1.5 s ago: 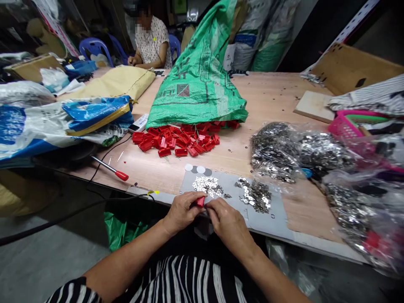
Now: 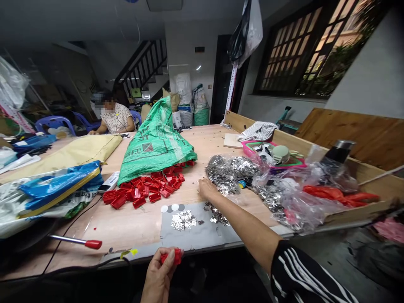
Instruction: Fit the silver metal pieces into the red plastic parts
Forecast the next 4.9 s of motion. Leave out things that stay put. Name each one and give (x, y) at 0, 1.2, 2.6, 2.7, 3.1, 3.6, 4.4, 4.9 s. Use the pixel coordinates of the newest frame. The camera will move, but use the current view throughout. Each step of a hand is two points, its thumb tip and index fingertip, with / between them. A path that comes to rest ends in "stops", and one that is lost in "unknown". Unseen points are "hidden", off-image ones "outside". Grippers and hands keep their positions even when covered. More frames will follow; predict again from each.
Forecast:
red plastic part: (172, 257) (168, 241) (166, 240) (165, 242) (165, 242) (121, 251) hidden hidden
thin metal pick tool: hidden (190, 199) (174, 236) (173, 237) (188, 227) (201, 219) (196, 223) (201, 230)
left hand: (174, 250)/(170, 257) (164, 236)/(163, 240) (161, 234)/(165, 233) (159, 234)/(164, 233) (160, 235)/(162, 236) (126, 253)/(130, 249) (128, 226)/(128, 214) (140, 207)/(141, 202)
right hand: (197, 187)/(198, 183) (188, 203)/(185, 201) (174, 239)/(164, 233) (174, 240)/(165, 232) (172, 231)/(167, 235) (200, 219)/(198, 217) (195, 224)/(191, 221) (194, 234)/(196, 231)

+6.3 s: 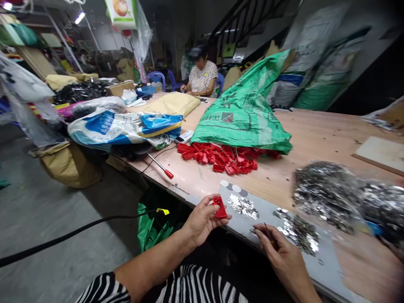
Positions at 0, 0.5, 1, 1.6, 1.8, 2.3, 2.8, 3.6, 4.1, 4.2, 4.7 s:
red plastic part: (219, 208) (235, 217) (238, 229) (239, 240) (238, 238) (238, 239) (240, 240) (243, 238) (238, 228) stops
thin metal pick tool: (269, 234) (271, 227) (257, 229) (255, 237) (254, 237) (257, 237) (256, 230) (262, 241) (260, 217) stops
small silver metal piece: (252, 230) (250, 219) (243, 222) hidden hidden hidden hidden hidden hidden hidden hidden
left hand: (221, 206)/(220, 196) (233, 212)/(232, 206) (235, 215)/(238, 222) (240, 223)/(242, 233) (239, 224)/(240, 232) (238, 223)/(237, 228) (241, 225)/(239, 229) (248, 243)/(246, 233) (237, 224)/(237, 217) stops
right hand: (257, 232)/(256, 229) (256, 222)/(253, 220) (252, 225)/(246, 224) (249, 234)/(240, 234) (249, 236)/(240, 234) (250, 235)/(240, 234) (246, 230)/(249, 233) (254, 238)/(255, 240) (261, 220)/(258, 219) (261, 220)/(260, 220) (257, 218)/(257, 218)

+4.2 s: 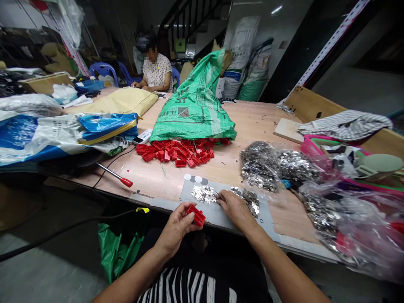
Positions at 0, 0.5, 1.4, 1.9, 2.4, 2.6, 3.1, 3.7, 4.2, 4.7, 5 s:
red plastic part: (196, 215) (196, 216) (198, 209) (202, 212) (197, 206) (197, 206) (199, 206) (197, 209) (193, 214) stops
thin metal pick tool: (218, 198) (217, 197) (216, 208) (220, 210) (211, 212) (207, 214) (205, 212) (215, 211) (205, 214) stops
small silver metal piece: hidden hidden (205, 210) (210, 216) hidden hidden hidden hidden hidden hidden hidden
left hand: (196, 212)/(197, 205) (195, 212)/(196, 205) (200, 210)/(200, 195) (202, 211)/(203, 198) (203, 213)/(205, 201) (202, 213)/(206, 201) (202, 213)/(206, 201) (203, 215)/(201, 203) (193, 206)/(194, 207) stops
right hand: (219, 200)/(218, 200) (216, 199)/(216, 200) (205, 211)/(207, 209) (211, 210)/(214, 215) (214, 214)/(208, 212) (211, 214)/(205, 213) (210, 214)/(205, 215) (214, 214)/(208, 211) (203, 217)/(196, 202) stops

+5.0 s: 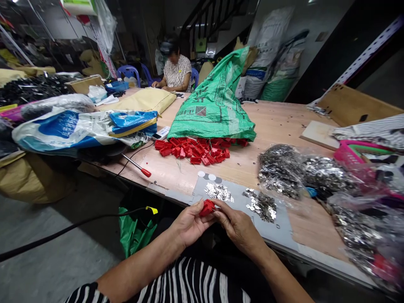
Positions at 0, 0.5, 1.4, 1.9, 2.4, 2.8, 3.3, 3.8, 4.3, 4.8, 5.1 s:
red plastic part: (207, 208) (207, 207) (173, 177) stops
red plastic part: hidden hidden (206, 160) (201, 195) (212, 208) (213, 207) (217, 209) (218, 212) (216, 214) (220, 220) (221, 226)
thin metal pick tool: (218, 208) (218, 208) hidden hidden (249, 194) (246, 195) (239, 209) (234, 213) (235, 214) (235, 214) (236, 221)
small silver metal piece: hidden hidden hidden hidden hidden (235, 196) (226, 205) hidden hidden hidden hidden
left hand: (203, 199)/(209, 201) (204, 200)/(206, 201) (181, 183)/(179, 176) (200, 202)/(202, 187) (217, 213)/(214, 204) (219, 212)/(214, 203) (220, 214)/(221, 200) (220, 216)/(224, 203) (219, 217)/(222, 205) (224, 223)/(231, 214) (226, 232)/(230, 221)
right hand: (217, 212)/(209, 200) (213, 209)/(208, 201) (207, 171)/(204, 165) (201, 197)/(195, 192) (251, 197)/(248, 196) (239, 197)/(235, 194) (228, 207)/(227, 206) (228, 212)/(224, 211) (227, 212)/(223, 214) (225, 215)/(229, 214) (229, 223)/(228, 220)

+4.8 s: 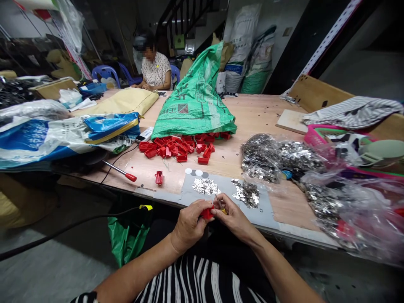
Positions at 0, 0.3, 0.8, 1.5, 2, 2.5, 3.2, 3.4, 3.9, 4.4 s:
red plastic part: (207, 214) (208, 219) (204, 214) (178, 192) (180, 189) (189, 192) (197, 196) stops
thin metal pick tool: (220, 205) (221, 211) (218, 203) (194, 179) (201, 179) (208, 190) (218, 196) (212, 195) (208, 204) (205, 204)
left hand: (210, 215)/(215, 206) (213, 224)/(216, 213) (206, 221)/(206, 209) (183, 197)/(180, 189) (184, 193)/(182, 183) (192, 191)/(190, 179) (202, 199)/(199, 186) (204, 204)/(201, 191) (203, 206)/(205, 191) (203, 205)/(205, 193)
right hand: (211, 208)/(215, 206) (215, 215)/(215, 212) (212, 207)/(211, 204) (196, 183)/(194, 185) (202, 182)/(199, 182) (199, 192)/(200, 196) (209, 202)/(208, 195) (214, 199)/(207, 196) (211, 205)/(206, 205) (209, 206)/(204, 208)

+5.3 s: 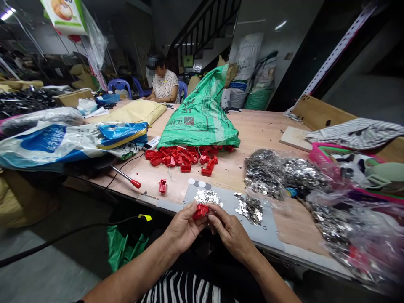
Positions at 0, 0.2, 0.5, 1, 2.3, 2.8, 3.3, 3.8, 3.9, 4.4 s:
red plastic part: (201, 211) (201, 211) (202, 213) (176, 188) (170, 193) stops
red plastic part: (206, 172) (206, 172) (206, 172) (206, 172) (200, 213) (202, 218) (201, 218) (200, 212) (202, 210) (204, 215)
thin metal pick tool: (212, 212) (211, 212) (214, 206) (218, 197) (224, 205) (237, 198) (245, 201) (238, 200) (232, 205) (218, 214)
small silver metal piece: hidden hidden hidden hidden hidden hidden hidden (229, 201) (221, 204) (210, 210)
left hand: (197, 201)/(200, 204) (198, 201)/(202, 204) (198, 203)/(200, 207) (176, 191)/(178, 192) (203, 209)/(203, 203) (205, 214)/(205, 209) (207, 219)/(202, 207) (205, 217)/(203, 205) (205, 215)/(203, 202) (206, 217)/(209, 205)
right hand: (210, 215)/(202, 204) (209, 215)/(202, 206) (211, 210)/(203, 210) (214, 197)/(211, 194) (221, 207)/(218, 205) (239, 203)/(235, 201) (248, 203)/(245, 202) (234, 201)/(232, 202) (227, 205)/(226, 207) (213, 212)/(211, 215)

